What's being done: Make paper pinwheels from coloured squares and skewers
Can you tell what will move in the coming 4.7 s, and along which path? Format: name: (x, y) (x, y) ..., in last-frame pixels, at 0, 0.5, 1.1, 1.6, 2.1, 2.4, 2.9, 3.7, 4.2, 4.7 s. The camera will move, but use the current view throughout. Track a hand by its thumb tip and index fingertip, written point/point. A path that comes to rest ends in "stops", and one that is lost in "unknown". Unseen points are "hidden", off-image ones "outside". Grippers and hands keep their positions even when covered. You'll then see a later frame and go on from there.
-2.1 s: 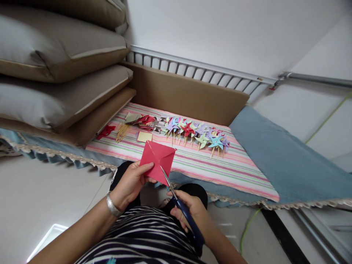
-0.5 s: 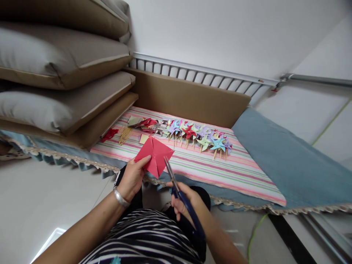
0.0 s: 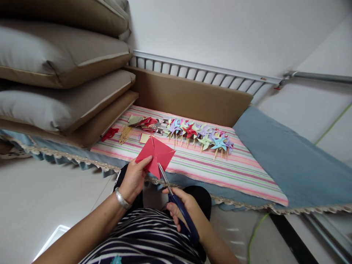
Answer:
blue-handled scissors: (175, 199) (174, 197) (173, 197) (173, 196) (172, 197) (187, 183) (181, 165) (174, 194) (172, 192) (171, 192)
red paper square: (156, 156) (157, 157) (157, 156) (157, 156) (156, 156) (154, 156) (163, 162) (157, 152) stops
left hand: (153, 157)/(153, 154) (154, 157)/(155, 154) (154, 157)/(154, 154) (155, 157)/(155, 154) (153, 156)/(153, 154) (153, 156)/(153, 155) (157, 160)/(161, 159) (156, 152)/(156, 150) stops
right hand: (165, 201)/(162, 193) (163, 199)/(162, 189) (162, 200)/(162, 189) (161, 200)/(161, 188) (166, 202)/(162, 189) (176, 186)/(180, 171) (171, 168)/(174, 155) (166, 193)/(161, 187) (164, 192)/(161, 187) (162, 192)/(161, 186)

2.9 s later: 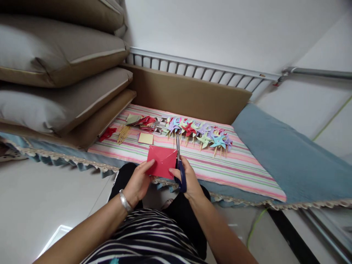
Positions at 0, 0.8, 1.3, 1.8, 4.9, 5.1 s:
blue-handled scissors: (180, 165) (173, 195) (171, 193) (170, 193) hidden hidden
red paper square: (162, 162) (155, 152) (157, 151) (157, 152) (147, 137) (147, 137)
left hand: (156, 160)/(159, 159) (154, 152)/(154, 150) (156, 153)/(156, 152) (156, 154)/(156, 152) (137, 121)/(136, 120) (136, 121)/(136, 119)
right hand: (170, 168)/(173, 155) (165, 195)/(160, 188) (163, 193)/(160, 187) (161, 193)/(160, 187) unknown

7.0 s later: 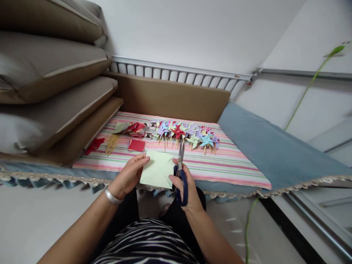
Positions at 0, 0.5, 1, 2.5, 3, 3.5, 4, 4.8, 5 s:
blue-handled scissors: (180, 172) (184, 173) (179, 210) (175, 206) (175, 205) (179, 201) (181, 177) (192, 166) (181, 191)
pale green paper square: (158, 169) (159, 164) (154, 161) (156, 163) (156, 163) (149, 159) (158, 167) (156, 168) (150, 162)
left hand: (150, 160)/(152, 161) (157, 167)/(158, 162) (151, 163)/(152, 160) (152, 165)/(154, 161) (153, 165)/(154, 161) (148, 162)/(148, 158) (156, 169)/(157, 166) (155, 165)/(156, 162) (150, 161)/(150, 156)
right hand: (170, 175)/(175, 161) (173, 177)/(178, 161) (169, 218)/(164, 198) (163, 212)/(162, 196) (162, 210)/(162, 196) (170, 205)/(170, 188) (172, 179)/(177, 167) (180, 171)/(182, 156) (171, 193)/(169, 181)

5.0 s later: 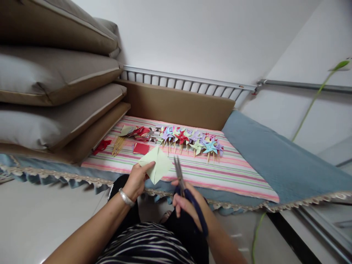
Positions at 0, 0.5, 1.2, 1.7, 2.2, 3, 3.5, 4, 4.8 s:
blue-handled scissors: (185, 192) (168, 204) (169, 202) (169, 201) (169, 201) (168, 202) (183, 179) (182, 173) (173, 202)
pale green paper square: (156, 164) (156, 162) (157, 162) (157, 162) (157, 162) (155, 160) (161, 165) (165, 178) (158, 164)
left hand: (155, 162)/(155, 158) (154, 161)/(155, 162) (156, 161)/(156, 158) (156, 162)/(156, 158) (157, 161)/(156, 157) (154, 160)/(153, 157) (161, 166)/(161, 162) (164, 171)/(166, 171) (156, 163)/(156, 159)
right hand: (176, 193)/(173, 182) (160, 203)/(158, 200) (161, 201)/(159, 197) (159, 202)/(159, 195) (159, 202)/(160, 195) (159, 205)/(160, 196) (173, 179)/(180, 168) (174, 179)/(174, 165) (166, 202)/(161, 196)

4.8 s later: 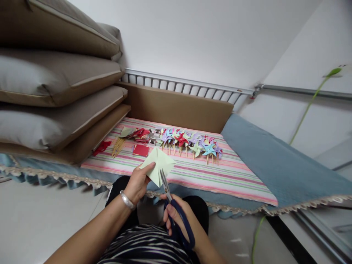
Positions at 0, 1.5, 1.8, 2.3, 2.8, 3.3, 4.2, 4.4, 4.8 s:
blue-handled scissors: (172, 203) (171, 203) (170, 204) (180, 181) (181, 178) (171, 203) stops
pale green paper square: (158, 165) (158, 164) (157, 163) (163, 168) (164, 178) (156, 166) stops
left hand: (156, 164)/(156, 160) (157, 163)/(156, 160) (155, 162)/(154, 159) (161, 167)/(161, 164) (166, 175)/(167, 172) (157, 165)/(156, 161) (158, 165)/(157, 159) (158, 165)/(157, 160) (159, 166)/(158, 163)
right hand: (166, 202)/(161, 197) (162, 204)/(161, 197) (161, 209)/(161, 198) (172, 181)/(177, 171) (174, 183)/(173, 170) (165, 203)/(162, 196) stops

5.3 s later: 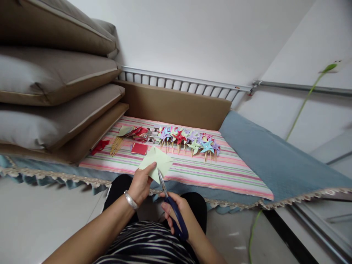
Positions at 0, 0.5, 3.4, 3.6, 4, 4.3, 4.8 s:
blue-handled scissors: (169, 199) (169, 200) (178, 184) (175, 170) (181, 166) (180, 169) (183, 212)
pale green paper square: (156, 164) (156, 164) hidden (140, 147) stops
pale green paper square: (125, 131) (125, 131) (136, 139) (150, 154) (163, 162) (163, 166) (157, 166)
left hand: (157, 163)/(156, 159) (157, 163)/(157, 160) (133, 143)/(137, 143) (145, 157)/(148, 156) (151, 161)/(155, 161) (160, 167)/(161, 164) (154, 162)/(154, 161)
right hand: (161, 201)/(159, 194) (161, 200)/(159, 194) (172, 186)/(172, 181) (169, 173)/(170, 165) (172, 169)/(177, 160) (171, 170)/(176, 162) (176, 216)/(170, 202)

